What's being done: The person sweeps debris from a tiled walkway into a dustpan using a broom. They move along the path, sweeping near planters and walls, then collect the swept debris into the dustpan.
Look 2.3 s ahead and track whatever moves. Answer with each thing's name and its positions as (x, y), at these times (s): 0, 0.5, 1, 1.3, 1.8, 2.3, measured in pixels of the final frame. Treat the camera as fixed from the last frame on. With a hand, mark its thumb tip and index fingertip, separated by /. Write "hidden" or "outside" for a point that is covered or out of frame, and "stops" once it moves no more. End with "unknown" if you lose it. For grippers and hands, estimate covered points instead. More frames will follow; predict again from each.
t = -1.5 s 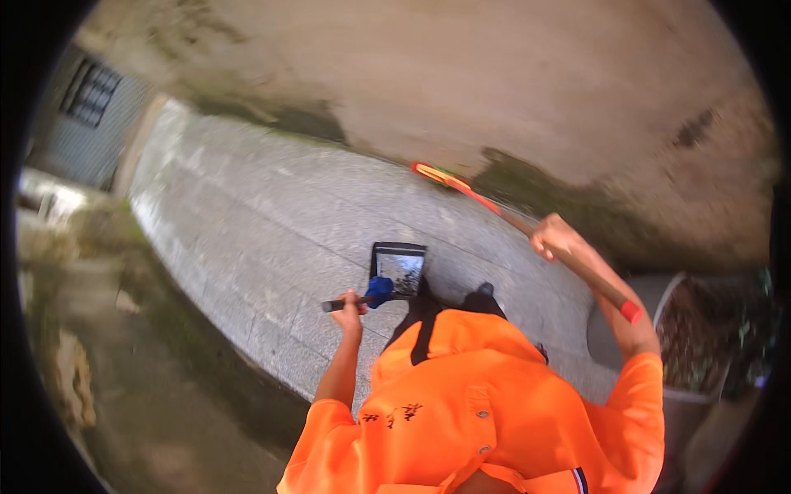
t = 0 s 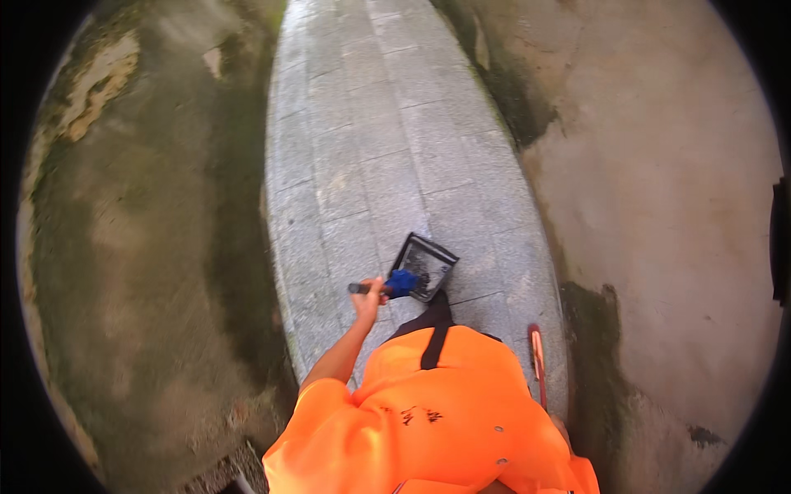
red and orange broom: (541, 383) (532, 272) (513, 68) (496, 42) (520, 68) (490, 16)
black long-handled dustpan with blue cloth: (419, 270) (376, 210) (339, 124) (343, 91) (358, 62) (359, 61)
left hand: (379, 278)/(380, 284) (329, 226)/(332, 233) (294, 147)/(298, 154) (302, 105)/(305, 111) (318, 75)/(321, 80) (320, 70)/(323, 74)
right hand: (542, 413)/(545, 415) (543, 304)/(545, 306) (523, 82)/(527, 80) (504, 51)/(510, 48) (533, 71)/(535, 65) (498, 21)/(502, 17)

